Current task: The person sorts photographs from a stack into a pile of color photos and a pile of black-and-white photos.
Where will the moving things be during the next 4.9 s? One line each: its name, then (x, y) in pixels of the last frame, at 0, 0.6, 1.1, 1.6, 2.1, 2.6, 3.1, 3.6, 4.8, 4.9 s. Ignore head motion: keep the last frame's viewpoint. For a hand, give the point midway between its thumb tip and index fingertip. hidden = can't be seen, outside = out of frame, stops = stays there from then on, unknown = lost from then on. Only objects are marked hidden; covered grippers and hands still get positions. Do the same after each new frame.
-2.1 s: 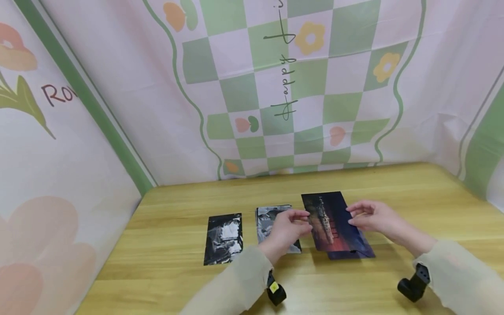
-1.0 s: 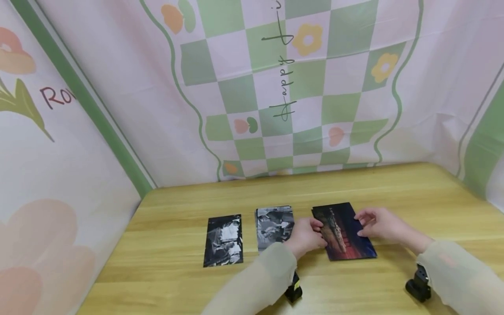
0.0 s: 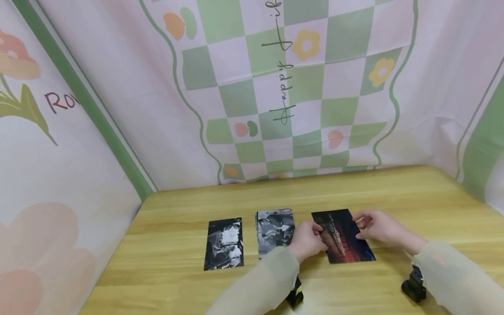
left hand: (337, 240) (331, 229) (305, 217) (285, 216) (273, 221) (271, 227) (271, 232) stops
right hand: (365, 229) (357, 219) (343, 212) (328, 210) (315, 216) (310, 224) (308, 230) (305, 232) stops

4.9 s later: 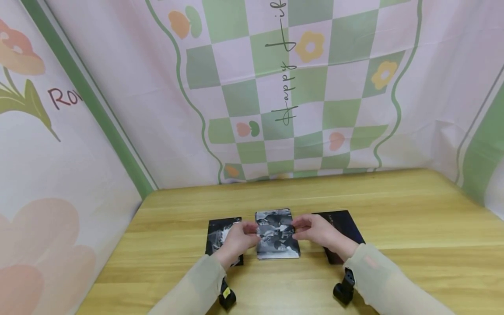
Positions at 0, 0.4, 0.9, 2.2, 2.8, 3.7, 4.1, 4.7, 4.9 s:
gray black-and-white photo of figures: (276, 233) (275, 233) (277, 229) (249, 232) (229, 237) (224, 241) stops
left hand: (270, 233) (269, 233) (269, 227) (242, 231) (222, 237) (219, 246) stops
right hand: (302, 232) (302, 230) (303, 225) (275, 226) (256, 231) (249, 237) stops

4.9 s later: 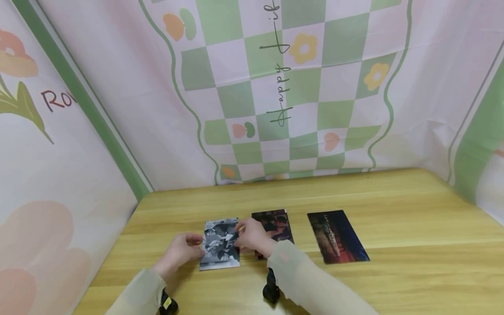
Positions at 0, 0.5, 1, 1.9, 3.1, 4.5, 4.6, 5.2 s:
left hand: (213, 247) (218, 239) (235, 229) (260, 229) (266, 235) stops
right hand: (244, 238) (249, 225) (268, 216) (294, 218) (300, 226) (298, 222) stops

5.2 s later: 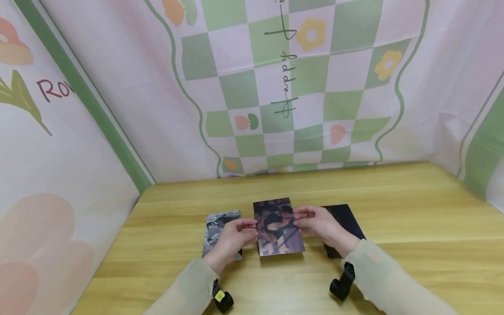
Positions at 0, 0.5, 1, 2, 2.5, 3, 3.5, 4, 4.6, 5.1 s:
pink and purple color photo: (278, 226) (296, 224) (324, 223) (343, 230) stops
left hand: (268, 227) (286, 224) (313, 223) (331, 229) (330, 229) (329, 230) (320, 227) (301, 223) (276, 222) (268, 224)
right hand: (304, 216) (324, 215) (351, 216) (370, 223) (369, 221) (370, 219) (356, 213) (337, 210) (318, 213) (310, 218)

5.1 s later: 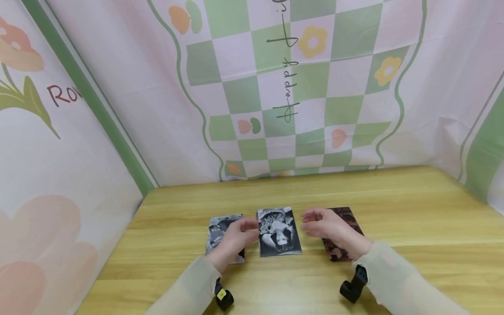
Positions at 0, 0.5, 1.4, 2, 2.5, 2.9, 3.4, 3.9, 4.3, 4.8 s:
black-and-white portrait photo: (279, 231) (279, 231) (279, 230) (282, 227) (280, 228) (271, 231) (252, 232) (234, 235) (225, 237) (224, 239)
left hand: (270, 227) (269, 230) (270, 229) (271, 227) (270, 229) (263, 230) (244, 233) (225, 236) (218, 239) (217, 242)
right hand: (312, 221) (308, 225) (306, 226) (309, 223) (307, 225) (299, 228) (280, 228) (260, 230) (252, 233) (252, 234)

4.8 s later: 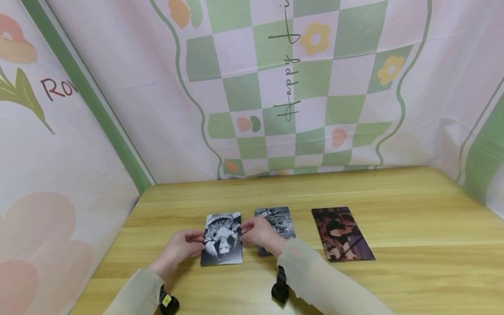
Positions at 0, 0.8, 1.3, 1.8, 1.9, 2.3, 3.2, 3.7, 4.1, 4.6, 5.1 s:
left hand: (215, 241) (213, 241) (223, 233) (241, 228) (246, 227) (259, 226) (270, 230) (272, 232) (273, 233) (271, 230) (270, 226)
right hand: (250, 234) (251, 230) (262, 219) (276, 216) (280, 216) (289, 214) (305, 219) (305, 221) (301, 222) (303, 220) (305, 217)

